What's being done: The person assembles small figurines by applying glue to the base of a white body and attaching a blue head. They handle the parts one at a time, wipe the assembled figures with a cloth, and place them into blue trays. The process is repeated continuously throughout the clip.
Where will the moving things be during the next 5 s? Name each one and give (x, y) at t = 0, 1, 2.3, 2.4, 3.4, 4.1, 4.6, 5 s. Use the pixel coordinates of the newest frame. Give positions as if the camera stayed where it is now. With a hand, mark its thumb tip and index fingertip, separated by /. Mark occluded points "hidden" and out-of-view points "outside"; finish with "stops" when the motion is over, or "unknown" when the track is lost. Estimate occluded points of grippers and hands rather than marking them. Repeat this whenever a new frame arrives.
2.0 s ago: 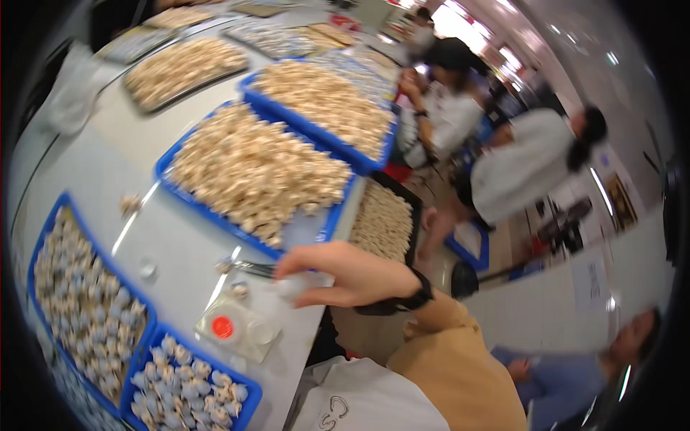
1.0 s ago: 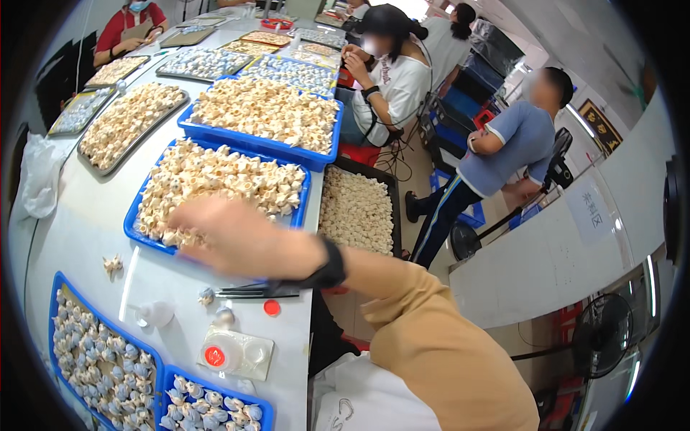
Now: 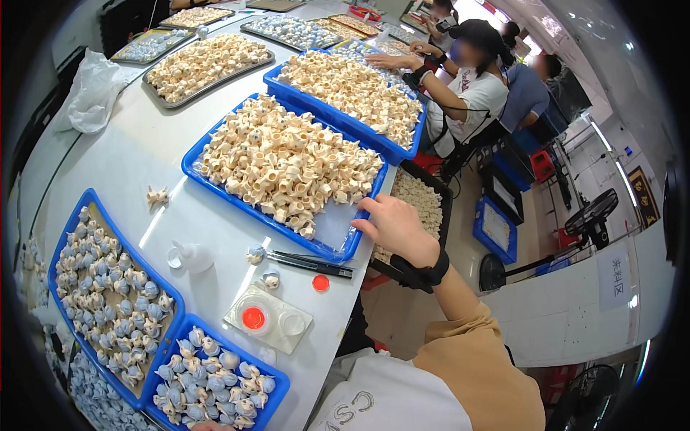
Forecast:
cream figurine head: (353, 199) (356, 211) (331, 311) (331, 311) (318, 319) (325, 313) (299, 419) (300, 416)
light blue hair piece: hidden outside (270, 427) (271, 428) outside (280, 430) (285, 424) (292, 418)
left hand: outside/(209, 429) outside/(222, 420) outside/(268, 411) outside/(268, 410) outside/(276, 418) outside/(273, 415) outside/(276, 413) (292, 429)/(291, 412)
right hand: (358, 226)/(364, 204) (359, 221)/(359, 206) (336, 321)/(329, 300) (335, 321)/(328, 301) (327, 327)/(304, 313) (331, 320)/(322, 305) (307, 426)/(287, 416) (311, 425)/(293, 417)

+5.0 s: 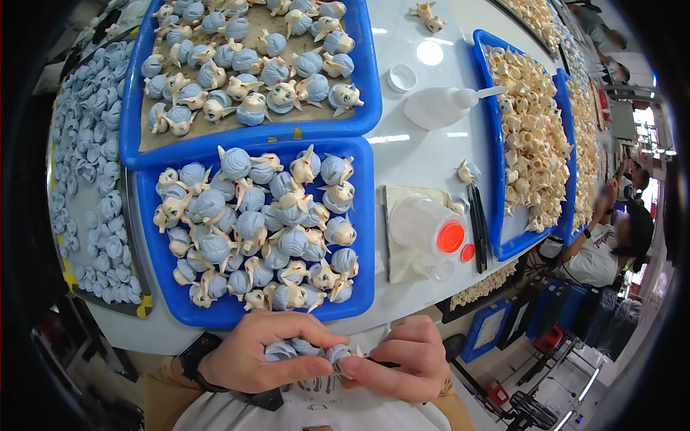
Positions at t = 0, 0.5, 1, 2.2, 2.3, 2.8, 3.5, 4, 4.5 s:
cream figurine head: (351, 363) (349, 353) (323, 369) hidden hidden hidden hidden hidden hidden
cream figurine head: hidden hidden hidden (365, 363) (356, 362) (441, 378) (466, 288) (459, 281) (455, 279)
light blue hair piece: (337, 356) (336, 350) (308, 363) hidden hidden hidden hidden hidden hidden
light blue hair piece: hidden hidden hidden (331, 355) (324, 353) (311, 356) (302, 361) (269, 350) (291, 336)
left hand: (329, 371)/(338, 346) (331, 368)/(338, 339) (325, 380)/(319, 348) (348, 381)/(358, 357) (342, 379)/(346, 356) (329, 376)/(341, 344) (281, 323)/(311, 339) (226, 306)/(284, 335) (248, 315)/(310, 319)
right hand: (341, 374)/(353, 364) (339, 367)/(346, 354) (437, 370)/(444, 325) (357, 383)/(362, 356) (346, 381)/(355, 355) (432, 403)/(467, 359) (450, 295)/(477, 278) (445, 289)/(468, 273) (443, 288)/(464, 271)

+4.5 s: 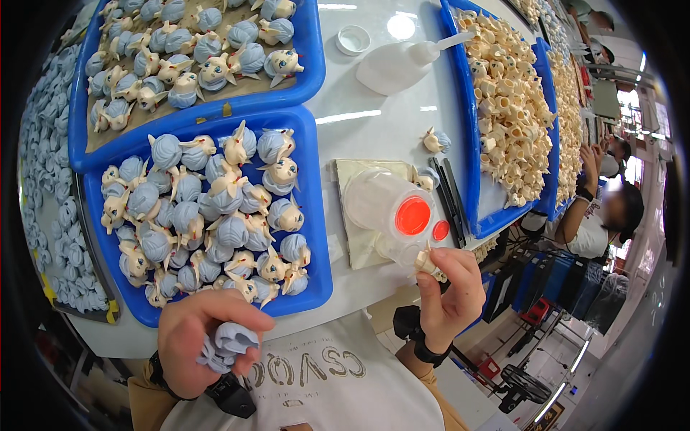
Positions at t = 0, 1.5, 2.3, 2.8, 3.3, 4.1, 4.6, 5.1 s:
cream figurine head: (427, 262) (318, 345) (277, 357) hidden hidden hidden hidden hidden
cream figurine head: hidden hidden hidden (544, 262) (326, 373) (438, 375) (432, 268) (424, 262)
light blue hair piece: (235, 338) (302, 339) (268, 344) hidden hidden hidden hidden hidden
light blue hair piece: hidden hidden hidden hidden (277, 363) (255, 363) (277, 360) (292, 363)
left hand: (182, 320)/(259, 317) (298, 352)/(308, 318) (263, 377)/(294, 303) (140, 353)/(122, 303) (318, 389)/(317, 352) (225, 363)/(292, 357) (273, 380)/(293, 321) (285, 382)/(305, 345)
right hand: (415, 272)/(436, 253) (312, 361)/(325, 344) (508, 198)/(518, 190) (536, 274)/(548, 255) (325, 376)/(329, 371) (426, 391)/(455, 360) (423, 280)/(446, 261) (413, 272)/(436, 255)

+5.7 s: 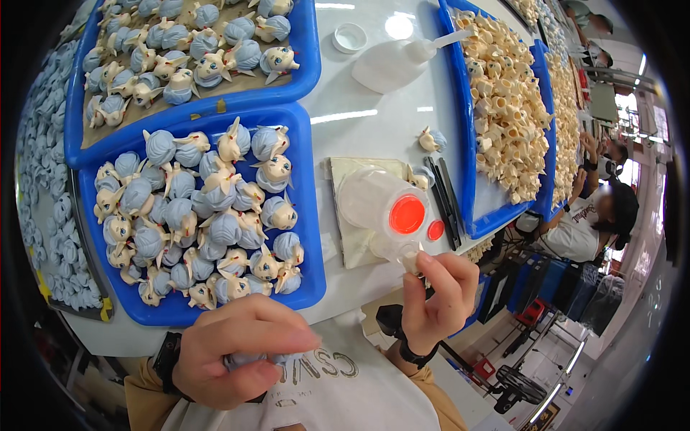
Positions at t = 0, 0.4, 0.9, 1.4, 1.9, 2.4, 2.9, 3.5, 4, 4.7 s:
cream figurine head: (413, 262) (421, 264) (346, 364) (313, 357) (265, 370) hidden hidden hidden hidden hidden
cream figurine head: hidden hidden hidden hidden hidden hidden (546, 204) (467, 299) (436, 319) (440, 286)
light blue hair piece: (279, 358) (296, 350) (309, 345) (296, 357) (258, 354) hidden hidden hidden hidden hidden
light blue hair piece: hidden hidden hidden hidden hidden hidden hidden hidden (273, 310) (265, 338)
light blue hair piece: (244, 359) (245, 349) (247, 350) (254, 354) (217, 367) (93, 322) hidden hidden (248, 364) hidden
left hand: (278, 371)/(303, 336) (287, 366)/(305, 325) (298, 366)/(303, 321) (302, 388)/(305, 294) (261, 384)/(226, 280) (115, 308)/(90, 263) unknown
right hand: (405, 271)/(425, 255) (411, 273)/(434, 260) (329, 375)/(357, 357) (315, 378)/(309, 362) (521, 157)/(537, 131) (514, 181)/(523, 161) (537, 203)/(552, 190) (465, 319)/(478, 283) (441, 342)/(447, 299) (434, 303)/(453, 274)

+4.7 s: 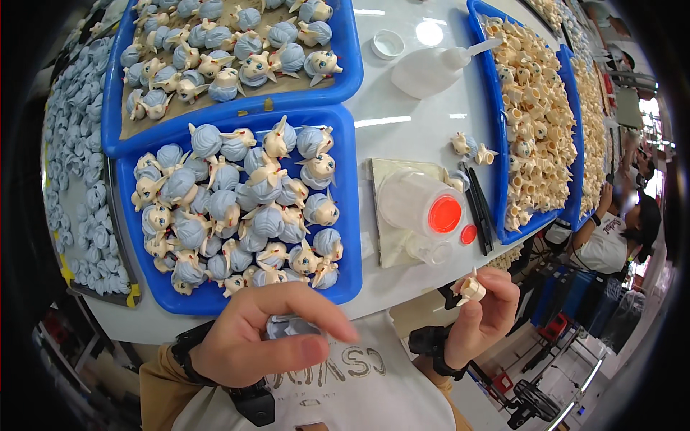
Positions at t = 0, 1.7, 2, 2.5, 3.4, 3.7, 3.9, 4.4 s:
cream figurine head: (471, 289) (447, 260) (460, 264) (456, 310) (375, 376) (300, 334) (221, 270) hidden
cream figurine head: (485, 156) (485, 156) (485, 156) (485, 156) (485, 156) (485, 156) (485, 156) (487, 198)
light blue hair piece: (302, 328) (325, 343) (328, 345) (340, 336) (363, 371) (287, 332) (208, 271) hidden
light blue hair piece: hidden (292, 315) (300, 324) (302, 311) (304, 356) (311, 356) (304, 357) (289, 359)
light blue hair piece: hidden (273, 334) (277, 339) (281, 334) (281, 360) hidden hidden hidden
left hand: (314, 349)/(339, 313) (309, 365)/(331, 310) (326, 369)/(329, 316) (323, 353)/(342, 303) (345, 381)/(350, 362) (352, 382)/(348, 362) (227, 288)/(206, 253) (293, 374)/(324, 339)
right hand: (464, 304)/(484, 277) (437, 272)/(454, 246) (447, 272)/(473, 257) (430, 326)/(468, 302) (366, 359)/(367, 341) (369, 361)/(363, 347) (520, 248)/(545, 226) (498, 171)/(497, 143)

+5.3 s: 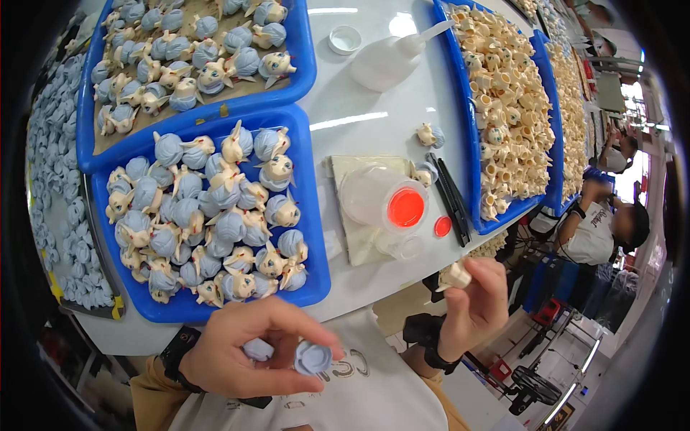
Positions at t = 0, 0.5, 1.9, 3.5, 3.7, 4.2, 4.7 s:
cream figurine head: (455, 276) (424, 257) (430, 259) (279, 377) (148, 275) hidden hidden
cream figurine head: hidden hidden hidden hidden (514, 177) (368, 400) (331, 375)
light blue hair piece: (313, 359) (295, 326) (296, 335) (277, 359) (144, 285) hidden hidden
light blue hair piece: (258, 349) (243, 337) (244, 337) hidden (113, 300) hidden hidden
left hand: (309, 387)/(320, 320) (292, 355)/(302, 291) (277, 355)/(297, 301) (286, 378)/(268, 336) (161, 289)/(121, 234) (323, 392)/(352, 376) (315, 387)/(339, 362)
right hand: (436, 294)/(467, 268) (409, 269)/(434, 248) (419, 269)/(440, 249) (511, 172)/(514, 172) (517, 180)/(523, 171) (361, 413)/(378, 406) (308, 382)/(344, 370)

